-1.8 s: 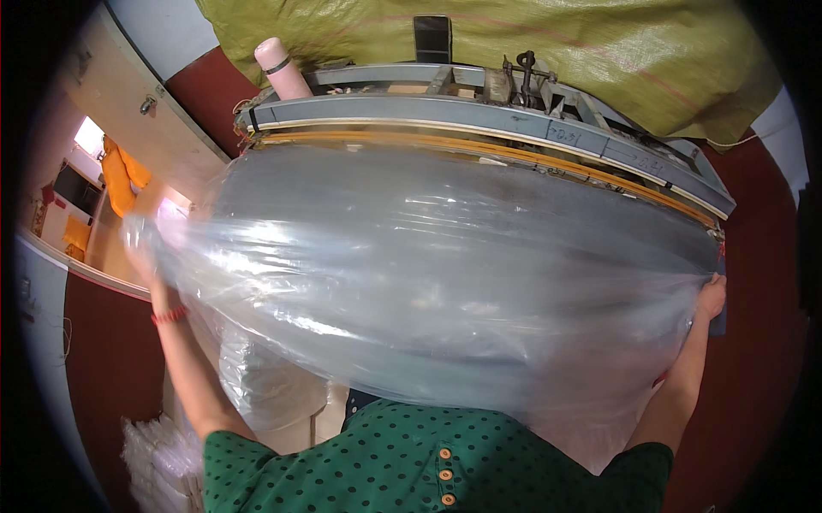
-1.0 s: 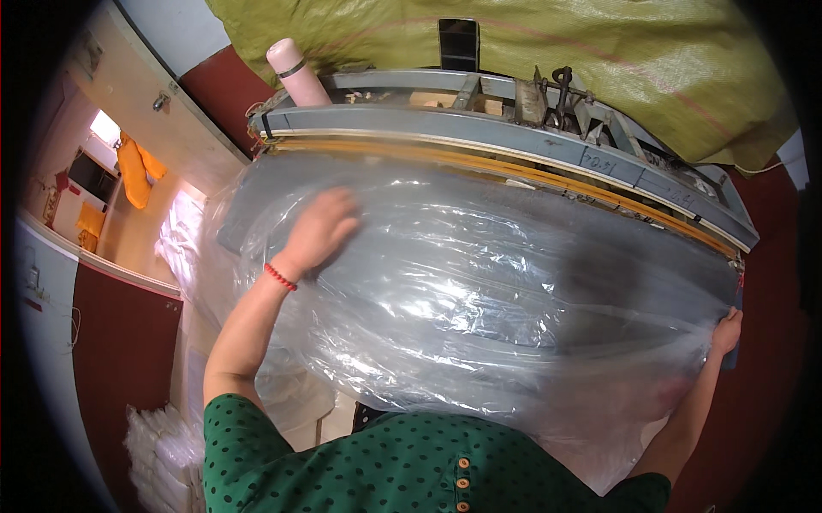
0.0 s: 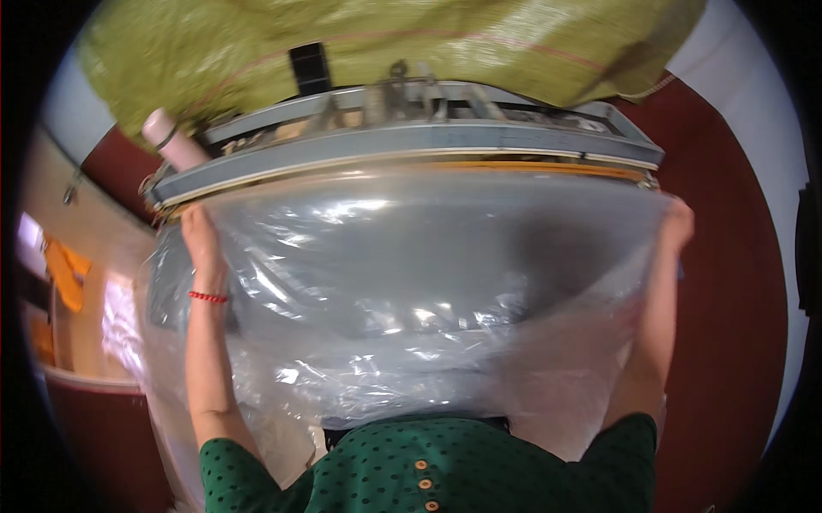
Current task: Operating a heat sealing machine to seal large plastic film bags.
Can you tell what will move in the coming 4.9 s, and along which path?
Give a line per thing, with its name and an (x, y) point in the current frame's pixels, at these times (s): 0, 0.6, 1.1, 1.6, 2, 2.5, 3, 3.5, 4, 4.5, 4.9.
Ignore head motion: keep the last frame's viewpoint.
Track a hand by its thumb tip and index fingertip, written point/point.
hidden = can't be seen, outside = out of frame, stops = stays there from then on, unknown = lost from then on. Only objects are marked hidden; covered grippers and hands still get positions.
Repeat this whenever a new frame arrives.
large clear plastic film bag: (424, 289) (426, 278) (379, 290) (343, 322) (442, 312) (417, 337) (425, 305) (429, 319) (422, 299) (419, 283) (411, 289)
left hand: (202, 208)/(208, 210) (198, 205)/(201, 213) (194, 219)/(193, 217) (185, 298)/(180, 289) (249, 369)/(242, 338) (252, 330)/(249, 325) (278, 212)/(273, 211) (295, 220)/(287, 218) (221, 202)/(227, 209) (222, 197)/(222, 203) (215, 206)/(216, 208)
right hand: (674, 203)/(670, 201) (629, 175)/(632, 179) (560, 131)/(565, 126) (469, 214)/(473, 214) (641, 229)/(643, 234) (641, 230)/(643, 235) (650, 248)/(650, 252) (668, 274)/(666, 278) (625, 185)/(624, 189) (611, 170)/(612, 173) (609, 170)/(609, 175)

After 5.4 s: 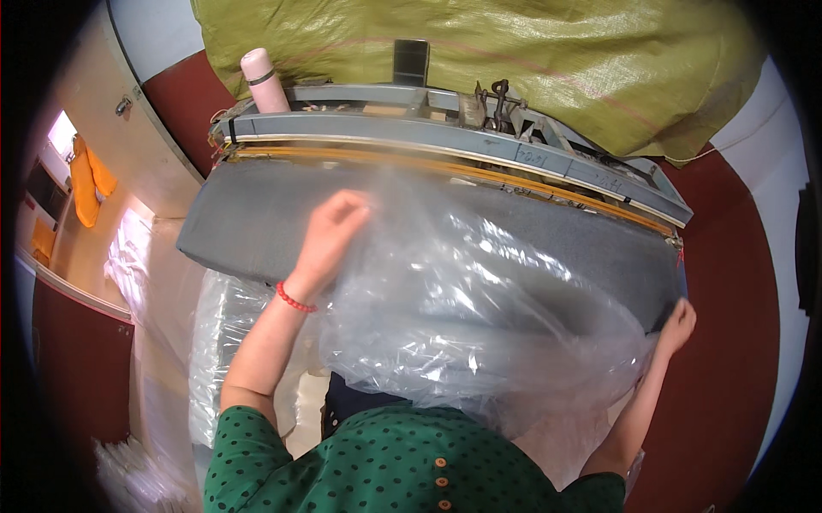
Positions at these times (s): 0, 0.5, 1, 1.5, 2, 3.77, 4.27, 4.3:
large clear plastic film bag: (475, 314) (428, 345) (417, 316) (411, 278) (488, 304) (448, 302) (438, 296) (437, 295)
left hand: (365, 212)/(367, 214) (395, 284)/(389, 251) (190, 298)/(191, 294) (227, 203)/(205, 188) (259, 204)/(268, 206) (166, 264)/(174, 250) (287, 248)/(285, 213) (285, 245)/(280, 212)
right hand: (680, 297)/(682, 297) (422, 232)/(420, 234) (670, 228)/(668, 228) (674, 287)/(674, 290) (676, 285)/(676, 294) (675, 278)/(671, 286) stops

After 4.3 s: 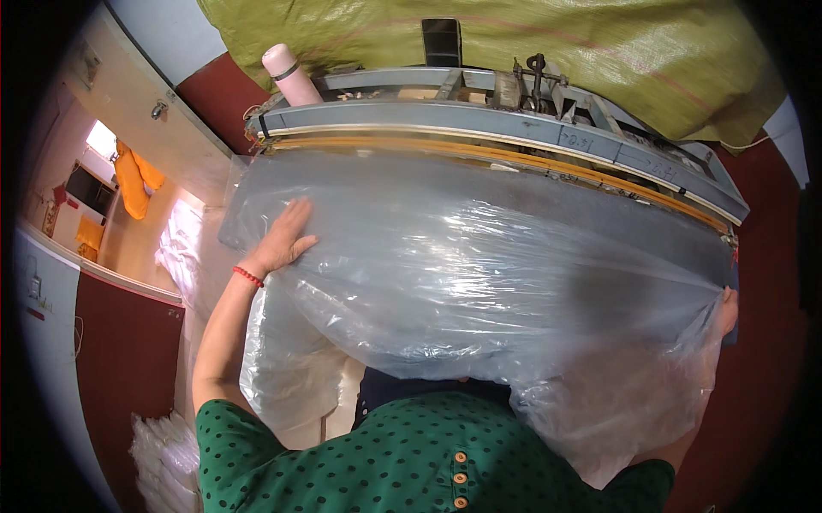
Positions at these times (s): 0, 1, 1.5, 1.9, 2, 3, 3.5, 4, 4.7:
large clear plastic film bag: (475, 289) (502, 295) (505, 259) (499, 261) (501, 263) (469, 291) (456, 315) (488, 275) (512, 264)
left hand: (319, 236)/(314, 203) (360, 167)/(357, 167) (314, 139)/(316, 148) (294, 148)/(299, 153) (297, 147)/(302, 151) (306, 257)/(311, 239) (318, 291)/(324, 291) (350, 168)/(349, 163) (325, 149)/(327, 152)
right hand: (728, 285)/(724, 292) (762, 306)/(755, 303) (705, 216)/(705, 222) (721, 229)/(722, 231) (721, 228)/(722, 230) (698, 277)/(700, 283) (710, 286)/(710, 295) (709, 289)/(710, 297) (720, 252)/(717, 252)

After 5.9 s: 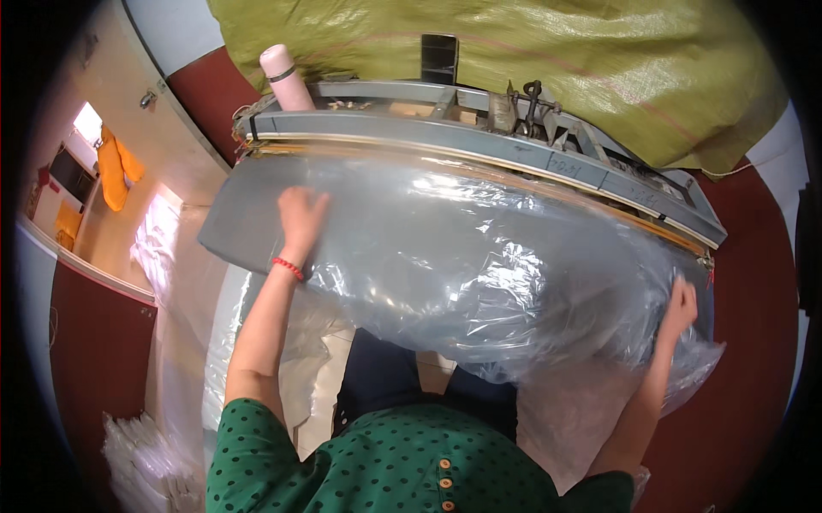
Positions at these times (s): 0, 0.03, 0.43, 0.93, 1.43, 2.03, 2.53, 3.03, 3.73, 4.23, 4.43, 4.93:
large clear plastic film bag: (488, 276) (487, 277) (511, 361) (570, 412) (601, 481) (505, 426) (505, 426) (505, 426) (505, 426) hidden hidden hidden
large clear plastic film bag: hidden hidden hidden hidden hidden (233, 334) (240, 343) (258, 364) (356, 352) (377, 290) (406, 282) (480, 274)
left hand: (318, 194)/(308, 193) (322, 196)/(311, 195) (392, 330)/(392, 307) (498, 381)/(514, 365) (413, 335)/(420, 323) (257, 293)/(252, 283) (264, 352)/(264, 351) (403, 380)/(400, 374) (397, 382)/(394, 367) (178, 152)/(178, 149) (292, 191)/(284, 180) (269, 189)/(252, 169)
right hand: (680, 279)/(677, 291) (682, 295)/(679, 309) (619, 435)/(622, 439) (592, 464)/(592, 468) outside (621, 407)/(628, 401) (483, 351)/(482, 332) (409, 384)/(403, 371) (711, 350)/(713, 342) (664, 333)/(663, 328) (666, 344)/(667, 331) (657, 292)/(670, 274)

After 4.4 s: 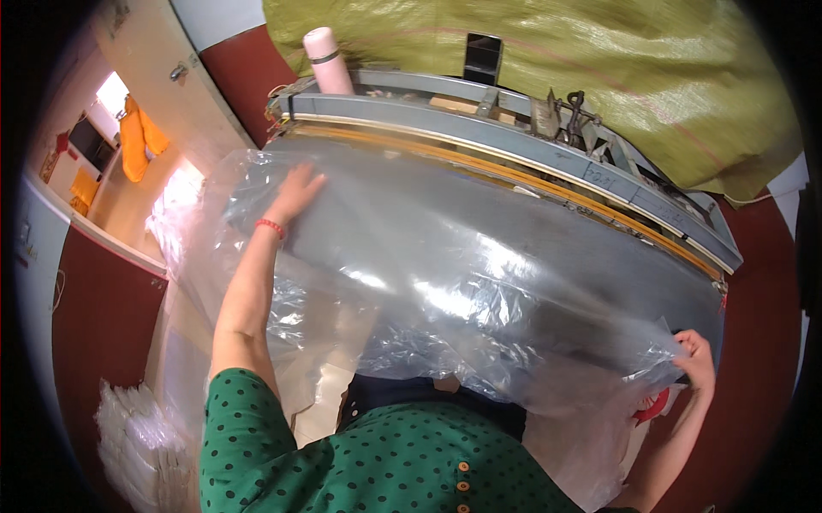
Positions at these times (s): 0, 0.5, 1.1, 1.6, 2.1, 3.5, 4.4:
large clear plastic film bag: (437, 276) (508, 274) (488, 274) (315, 287) (300, 286) (291, 296) (282, 314)
left hand: (325, 174)/(317, 163) (300, 170)/(284, 149) (244, 166)/(237, 170) (183, 380)/(179, 378) (232, 404)/(242, 395) (225, 394)/(229, 392) (208, 461)/(212, 461)
right hand: (677, 362)/(679, 349) (673, 309)/(688, 293) (683, 340)/(699, 333) (694, 269)/(705, 258) (657, 241)/(671, 222) (607, 251)/(615, 224) (608, 243)/(613, 216)

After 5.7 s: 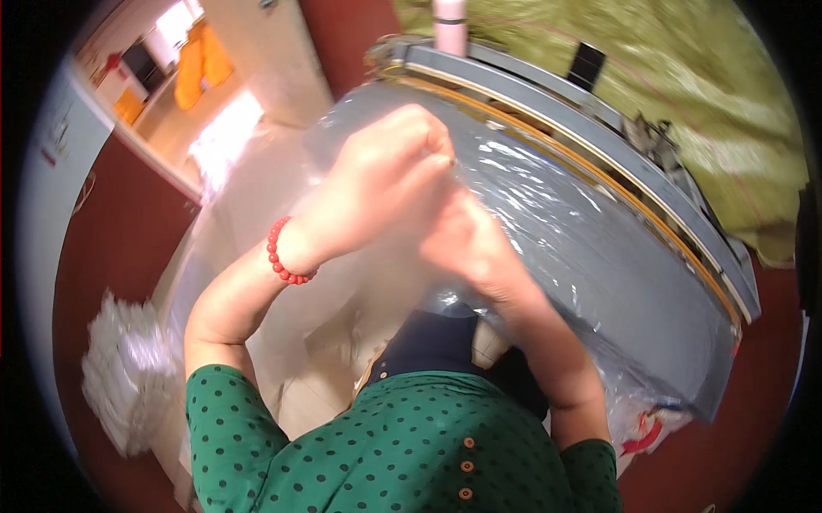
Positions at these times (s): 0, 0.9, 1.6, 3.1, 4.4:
large clear plastic film bag: (462, 231) (620, 325) (631, 321) (500, 262) (582, 274)
left hand: (439, 156)/(434, 160) (574, 207)/(577, 203) (580, 213)/(582, 211) (432, 185)/(437, 161) (441, 86)/(442, 87)
right hand: (424, 242)/(418, 194) (703, 388)/(693, 392) (713, 349)/(713, 357) (718, 403)/(719, 403) (741, 380)/(738, 378)

